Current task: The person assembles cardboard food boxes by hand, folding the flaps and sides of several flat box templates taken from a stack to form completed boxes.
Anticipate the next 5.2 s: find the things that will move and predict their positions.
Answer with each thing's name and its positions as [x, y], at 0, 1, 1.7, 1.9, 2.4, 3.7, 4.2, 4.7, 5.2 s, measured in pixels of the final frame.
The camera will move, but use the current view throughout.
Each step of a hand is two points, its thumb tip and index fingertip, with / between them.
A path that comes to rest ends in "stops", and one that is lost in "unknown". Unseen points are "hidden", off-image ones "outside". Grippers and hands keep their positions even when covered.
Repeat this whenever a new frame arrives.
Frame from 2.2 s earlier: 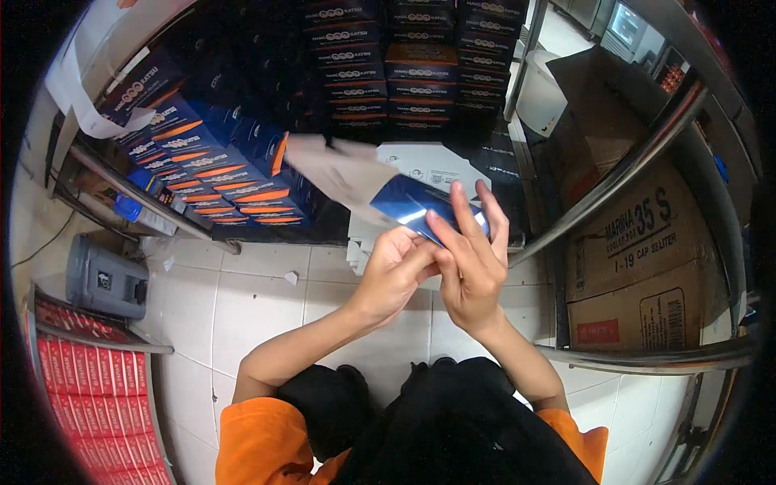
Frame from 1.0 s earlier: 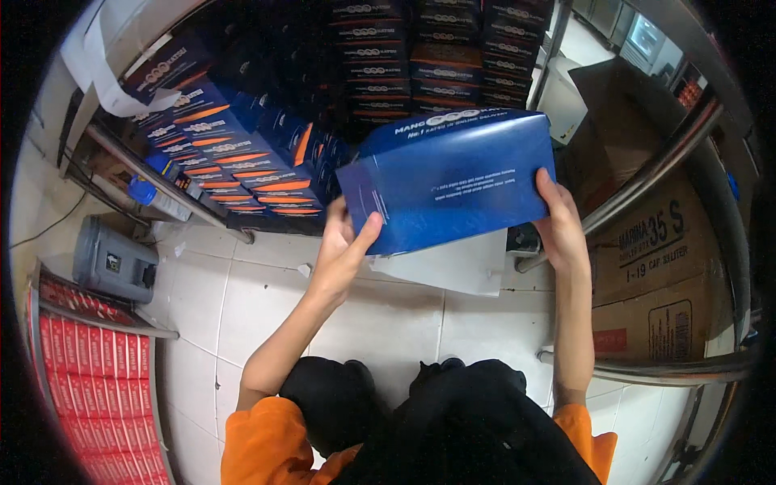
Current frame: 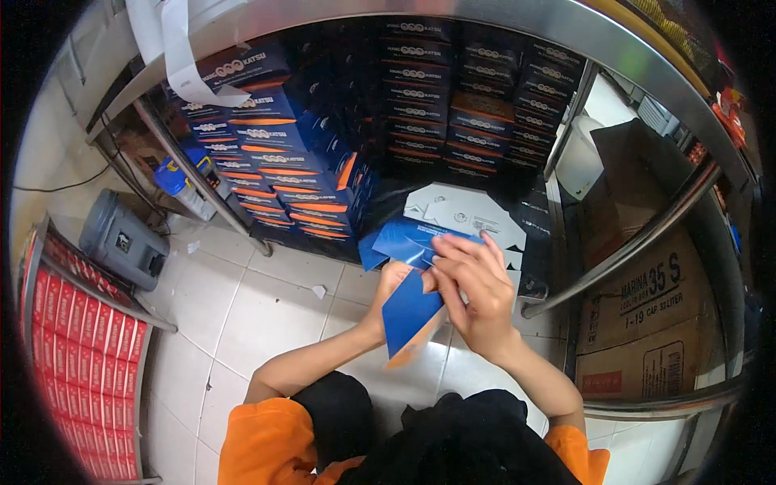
blue and orange cardboard food box: [418, 273] [434, 274] [433, 282] [435, 295] [430, 304] [464, 267] [459, 266] [459, 266] [464, 259]
left hand: [431, 272]/[437, 284] [427, 313]/[429, 305] [431, 322]/[433, 318] [431, 333]/[432, 329] [422, 340]/[425, 333] [425, 247]/[426, 256] [422, 244]/[423, 249] [434, 279]/[443, 247] [436, 283]/[446, 261]
right hand: [442, 278]/[440, 264] [475, 309]/[474, 289] [452, 330]/[464, 319] [446, 348]/[454, 340] [436, 349]/[444, 343] [506, 272]/[505, 260] [500, 268]/[491, 276] [472, 303]/[477, 259] [477, 298]/[470, 273]

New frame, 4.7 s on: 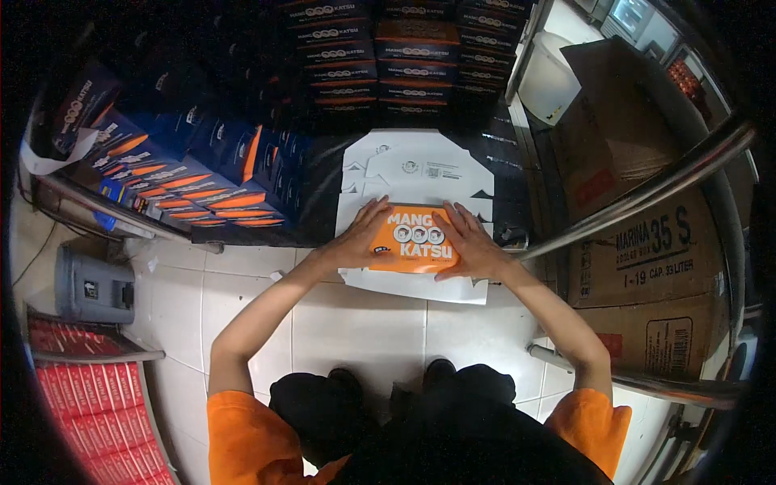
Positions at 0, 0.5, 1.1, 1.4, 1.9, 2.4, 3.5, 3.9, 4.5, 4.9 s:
blue and orange cardboard food box: [413, 239] [419, 230] [454, 68] [425, 15] [419, 27] [419, 27] [419, 27] [419, 27] [419, 27] hidden
blue and orange cardboard food box: [415, 184] [415, 184] [415, 184] [415, 184] [433, 215] [448, 218] [587, 320] [591, 344] hidden outside
left hand: [391, 250]/[394, 210] [393, 254]/[401, 225] [357, 141]/[359, 122] [398, 197]/[394, 177] [493, 248]/[465, 246] [407, 206]/[424, 206] [574, 245]/[550, 242] [537, 180]/[513, 179] outside [490, 465]/[489, 452]
right hand: [440, 270]/[438, 216] [445, 264]/[432, 237] [489, 102]/[497, 99] [467, 15]/[469, 13] [512, 249]/[489, 257] [469, 286]/[477, 243] [637, 182]/[606, 142] [602, 213]/[597, 199] outside/[518, 477] [558, 364]/[602, 296]

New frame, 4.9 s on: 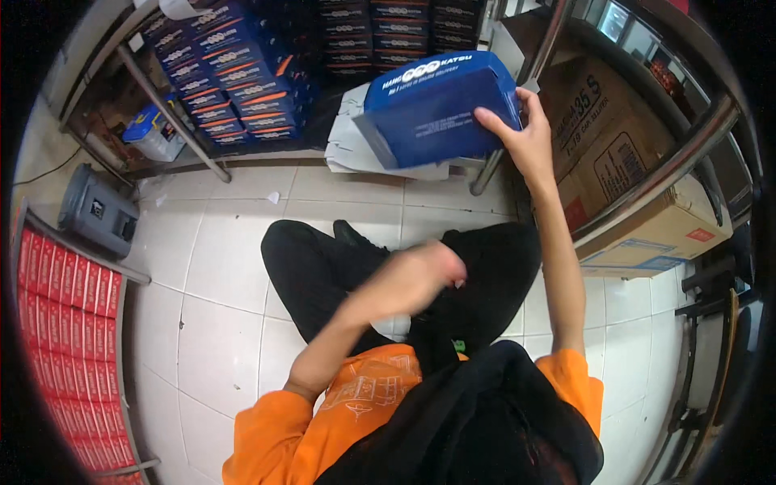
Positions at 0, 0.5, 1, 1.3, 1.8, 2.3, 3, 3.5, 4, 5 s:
blue and orange cardboard food box: [439, 112] [437, 123] [428, 112] [445, 138] [398, 182] [405, 206] [358, 168] [376, 173] [356, 170] [397, 125]
left hand: [448, 268]/[448, 267] [447, 198]/[452, 198] [430, 321]/[401, 337] [306, 219]/[302, 229] [339, 210]/[348, 203] [343, 198]/[364, 191] [361, 187]/[376, 193] [402, 224]/[395, 225] [383, 207]/[381, 205] [359, 106]/[351, 109]
right hand: [476, 117]/[507, 94] [475, 124]/[500, 121] [512, 131]/[518, 127] [515, 162]/[527, 155] [452, 166]/[465, 155] [376, 237]/[368, 219] [384, 202]/[376, 184] [407, 157]/[409, 153] [401, 191]/[403, 182] [428, 125]/[432, 115]

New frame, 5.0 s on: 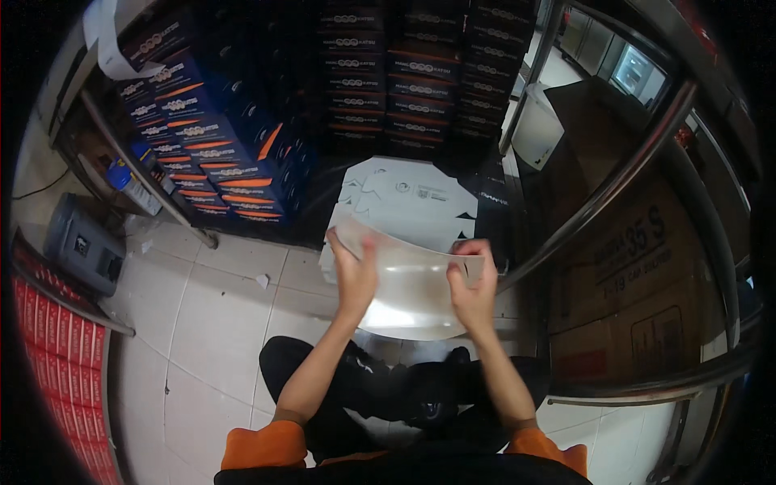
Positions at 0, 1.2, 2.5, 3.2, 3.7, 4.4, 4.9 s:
blue and orange cardboard food box: [410, 279] [400, 236] [406, 240] [429, 148] [403, 31] hidden hidden
blue and orange cardboard food box: [406, 212] [406, 212] [406, 212] [406, 212] [406, 212] [392, 235] [362, 205]
left hand: [360, 232]/[348, 224] [360, 208]/[359, 217] [379, 256]/[393, 227] [354, 171]/[350, 139] [252, 282]/[262, 270] [464, 257]/[437, 249] [355, 220]/[373, 220]
right hand: [448, 264]/[453, 249] [440, 216]/[442, 228] [428, 264]/[417, 231] [465, 147]/[473, 135] [449, 22]/[460, 25] [481, 257]/[460, 267] [414, 313]/[423, 268]

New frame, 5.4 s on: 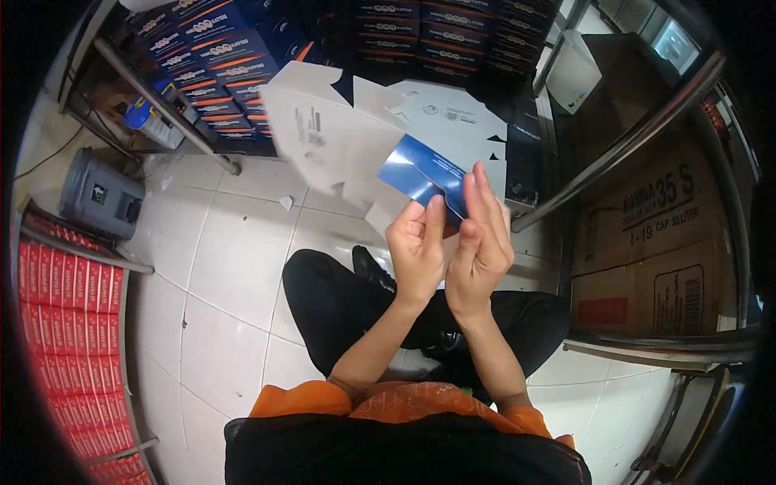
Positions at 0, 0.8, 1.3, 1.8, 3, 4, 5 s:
blue and orange cardboard food box: [376, 152] [440, 255] [477, 235] [565, 251] [430, 230] [405, 221] [428, 183]
left hand: [434, 198]/[449, 189] [395, 257]/[391, 272] [347, 242]/[343, 209] [338, 253]/[369, 237] [436, 308]/[434, 302] [418, 264]/[416, 263] [359, 148]/[367, 137]
right hand: [462, 215]/[463, 179] [467, 217]/[467, 206] [597, 223]/[583, 194] [452, 287]/[464, 250] [473, 252]/[480, 208] [461, 264]/[463, 248] [481, 208]/[515, 141]

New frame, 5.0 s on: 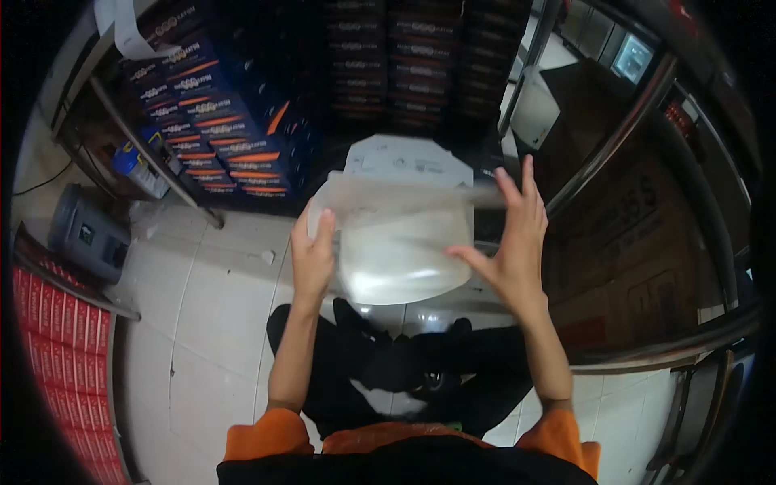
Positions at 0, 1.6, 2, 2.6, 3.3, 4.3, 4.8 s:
blue and orange cardboard food box: [400, 236] [412, 214] [417, 215] [416, 209] [460, 22] hidden hidden
blue and orange cardboard food box: [406, 164] [406, 164] [406, 164] [406, 164] [406, 164] [415, 195] [409, 162]
left hand: [336, 209]/[343, 198] [375, 192]/[373, 183] [399, 241]/[403, 206] [392, 225]/[396, 211] [391, 139]/[390, 119] [465, 226]/[447, 228] [400, 186]/[412, 194]
right hand: [448, 256]/[473, 193] [446, 216]/[450, 194] [434, 245]/[432, 206] [440, 232]/[431, 211] [490, 21]/[488, 24] [486, 223]/[464, 235] [412, 251]/[420, 207]

